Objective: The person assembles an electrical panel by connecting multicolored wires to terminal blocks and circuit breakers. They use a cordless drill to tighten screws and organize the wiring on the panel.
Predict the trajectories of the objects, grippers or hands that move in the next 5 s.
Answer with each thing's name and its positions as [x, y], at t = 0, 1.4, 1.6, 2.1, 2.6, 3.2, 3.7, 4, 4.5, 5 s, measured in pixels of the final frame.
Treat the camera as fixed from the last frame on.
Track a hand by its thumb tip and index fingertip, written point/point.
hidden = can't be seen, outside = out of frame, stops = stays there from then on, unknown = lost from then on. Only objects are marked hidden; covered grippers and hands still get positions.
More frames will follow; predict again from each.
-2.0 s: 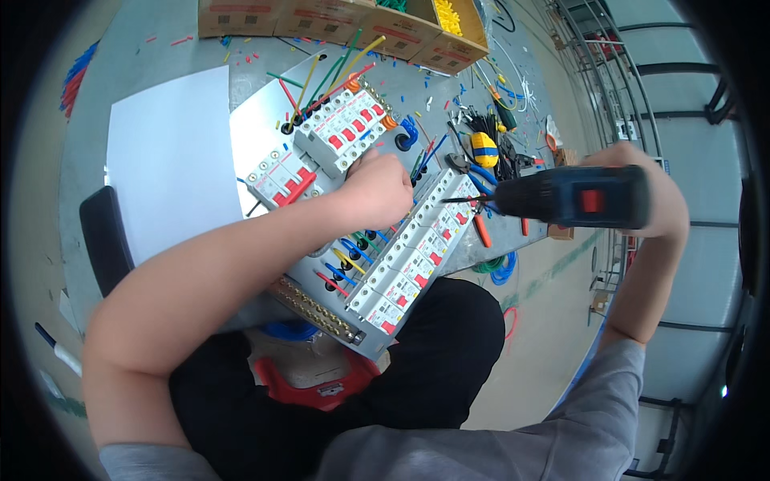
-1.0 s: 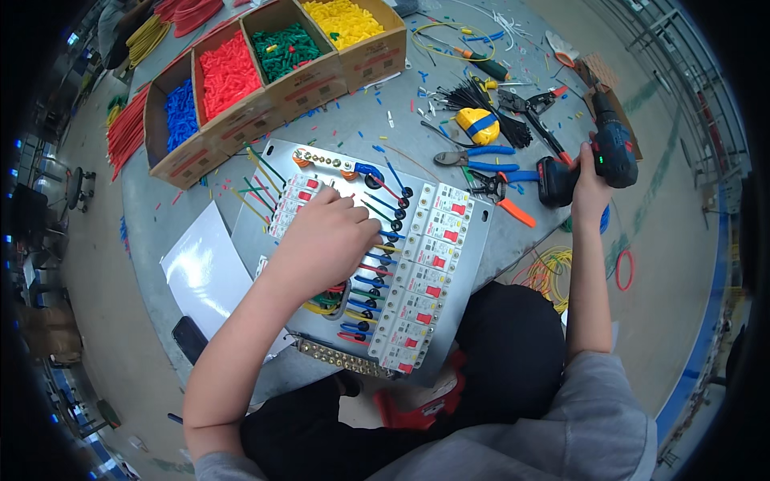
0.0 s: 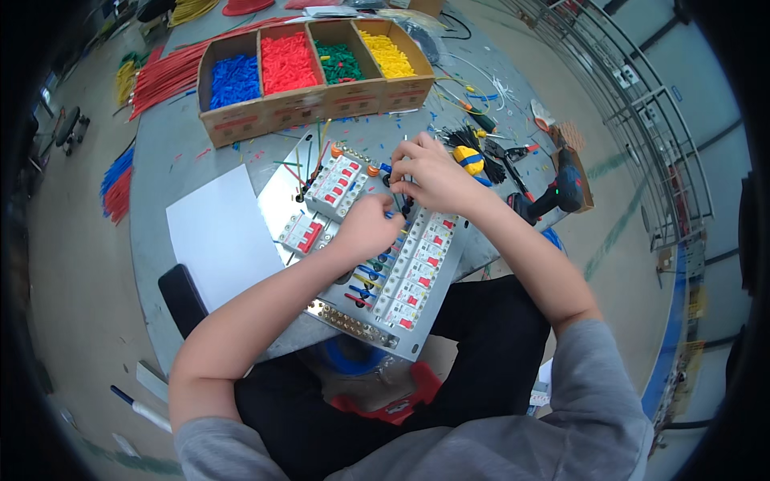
short green wire: hidden [404, 197] [404, 206] [405, 206] [402, 216] [404, 214] [404, 215] hidden hidden hidden
left hand: [400, 217]/[394, 213] [390, 204]/[384, 202] [387, 204]/[380, 205] [389, 203]/[389, 204] [380, 205]/[380, 202] [383, 203]/[386, 199] [389, 211]/[392, 211] [408, 211]/[410, 220] stops
right hand: [405, 191]/[402, 185] [411, 200]/[418, 198] [417, 208]/[425, 207] [422, 209]/[426, 207] [417, 211]/[416, 205] [419, 208]/[418, 200] [420, 207]/[420, 205] [499, 218]/[492, 219] [547, 189]/[555, 174] [558, 211]/[559, 198]

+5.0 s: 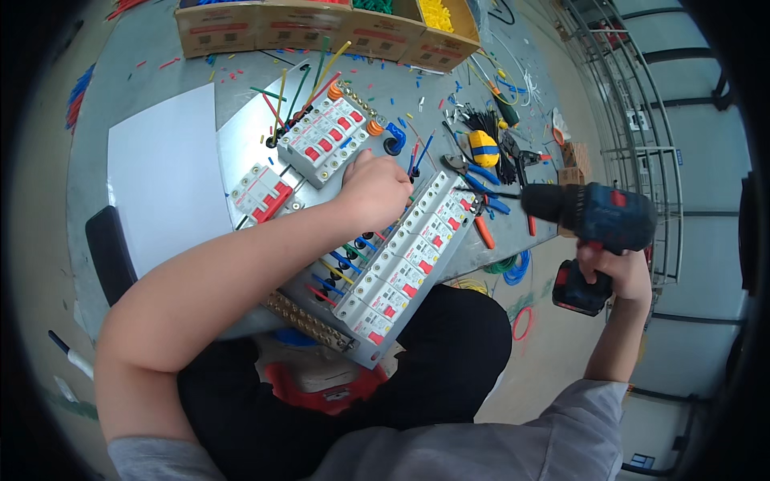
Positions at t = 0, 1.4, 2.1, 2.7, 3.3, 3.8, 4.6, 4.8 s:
cordless drill: [598, 221] [553, 180] [588, 243] [580, 218] stops
short blue wire: [411, 162] [411, 162] [411, 162] [411, 162] [395, 156] [404, 170] [407, 170] [406, 178]
left hand: [407, 187]/[402, 200] [403, 184]/[398, 195] [390, 143]/[385, 134] [398, 169]/[386, 164] [388, 178]/[375, 152] [407, 175]/[389, 162] [386, 170]/[381, 164] [383, 168]/[378, 165]
right hand: [583, 250]/[584, 234] [577, 209]/[573, 167] [567, 222]/[571, 218] [530, 239]/[549, 239] [404, 156]/[407, 154] [405, 152]/[409, 151] [426, 168]/[433, 168] [426, 186]/[430, 185]

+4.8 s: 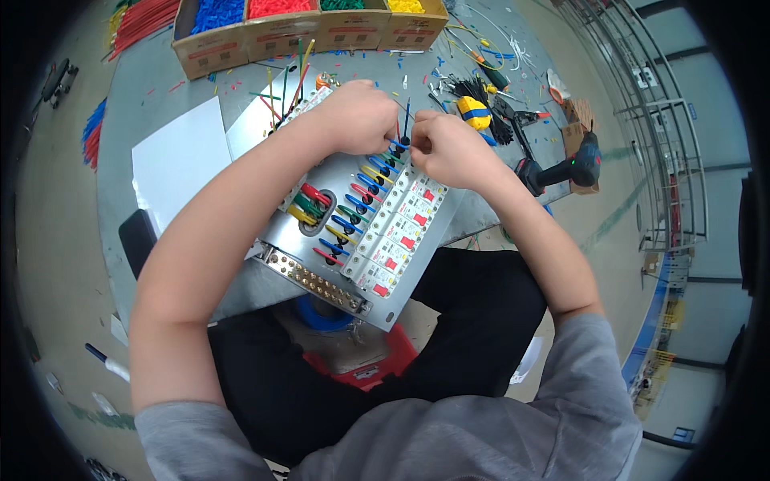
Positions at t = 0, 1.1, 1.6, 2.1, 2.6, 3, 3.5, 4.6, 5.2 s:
cordless drill: [579, 166] [579, 166] [579, 166] [579, 166] [579, 166] [595, 162] [538, 117] [510, 98] [624, 92]
left hand: [378, 142]/[373, 140] [373, 131]/[378, 132] [374, 130]/[381, 131] [398, 152]/[395, 152] [398, 146]/[395, 154] [398, 144]/[394, 155] [403, 141]/[391, 155] [401, 142]/[394, 152] [373, 123]/[375, 126]
right hand: [419, 150]/[423, 150] [410, 146]/[413, 146] [404, 143]/[411, 144] [443, 130]/[437, 135] [552, 209]/[554, 201] [581, 153]/[581, 140] [544, 155]/[552, 152] [535, 145]/[522, 118] [601, 104]/[594, 80]

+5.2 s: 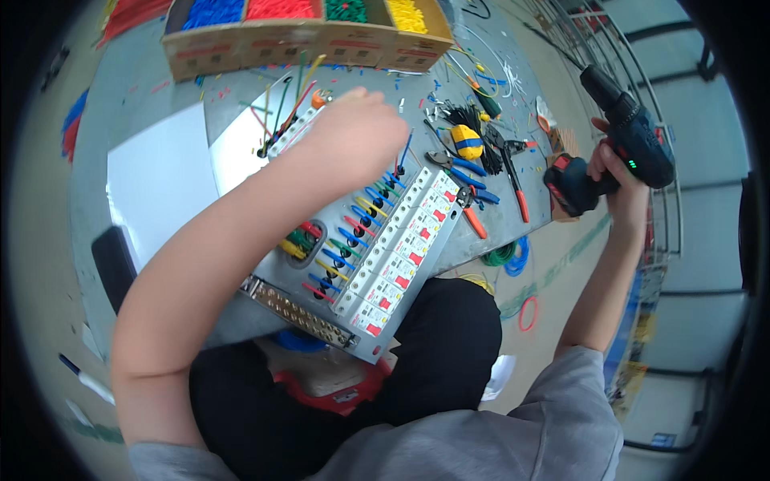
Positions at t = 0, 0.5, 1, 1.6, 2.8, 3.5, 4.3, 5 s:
cordless drill: [628, 142] [573, 214] [564, 200] [571, 202] stops
short red wire: [402, 149] [402, 149] [402, 149] [402, 149] [410, 165] [398, 163] stops
left hand: [370, 151]/[371, 154] [373, 179]/[363, 176] [366, 177]/[364, 176] [392, 181]/[384, 159] [396, 167]/[388, 165] [371, 159]/[372, 153] [372, 150]/[370, 151] [378, 146]/[380, 152]
right hand: [604, 151]/[598, 125] [554, 201]/[560, 193] [542, 192]/[549, 188] [418, 154]/[412, 136] [428, 172]/[436, 172] [408, 168]/[410, 169] [409, 162]/[406, 157] [409, 161]/[405, 158]

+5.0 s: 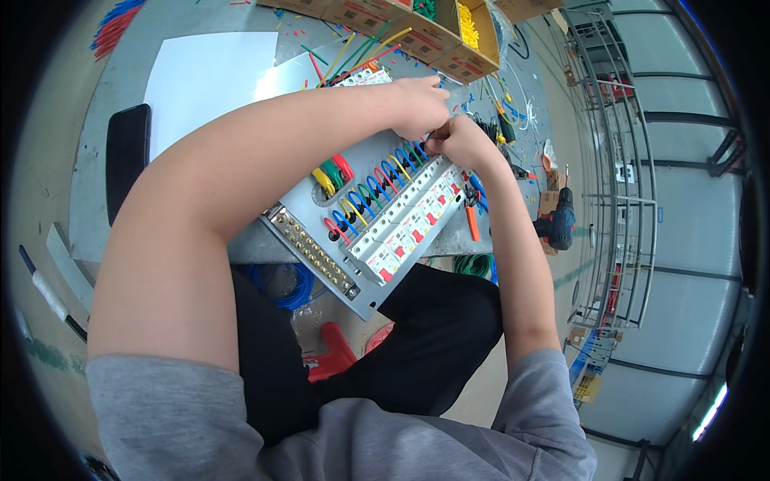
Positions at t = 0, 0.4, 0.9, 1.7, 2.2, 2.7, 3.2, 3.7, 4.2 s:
cordless drill: [558, 222] [558, 222] [558, 222] [561, 224] [558, 176] [548, 162] [539, 136] [634, 156] [561, 232]
left hand: [414, 126]/[414, 132] [413, 126]/[415, 132] [421, 147]/[417, 147] [426, 154]/[418, 159] [426, 150]/[420, 158] [425, 150]/[419, 157] [425, 151]/[418, 157] [420, 144]/[421, 148] [397, 131]/[397, 132]
right hand: [433, 148]/[429, 146] [428, 146]/[427, 144] [471, 153]/[466, 156] [554, 221]/[553, 223] [547, 214]/[550, 206] [542, 200]/[542, 190] [545, 180]/[540, 155] [611, 181]/[612, 164] [543, 222]/[548, 218]

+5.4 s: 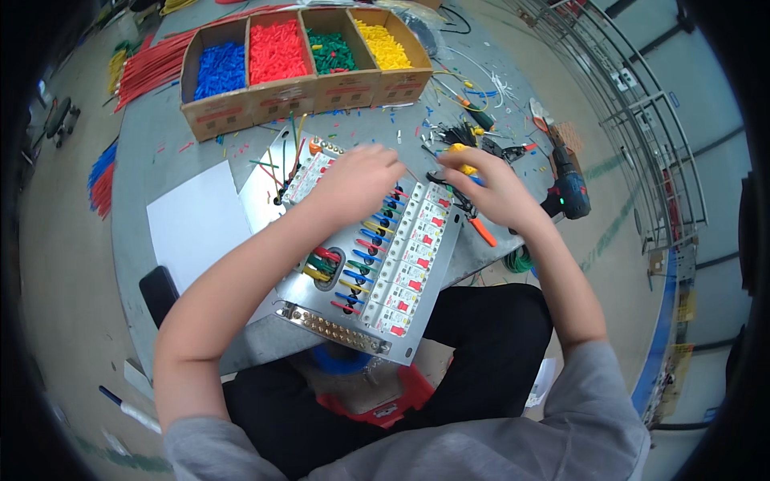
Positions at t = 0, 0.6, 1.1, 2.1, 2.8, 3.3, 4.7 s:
left hand: [372, 180]/[387, 177] [386, 188]/[369, 184] [379, 175]/[357, 171] [377, 188]/[378, 175] [376, 183]/[379, 174] [373, 180]/[374, 173] [364, 174]/[366, 172]
right hand: [450, 179]/[444, 165] [388, 169]/[387, 166] [380, 165]/[379, 159] [394, 174]/[395, 174] [396, 171]/[403, 168] [396, 171]/[398, 177] [383, 160]/[376, 169]

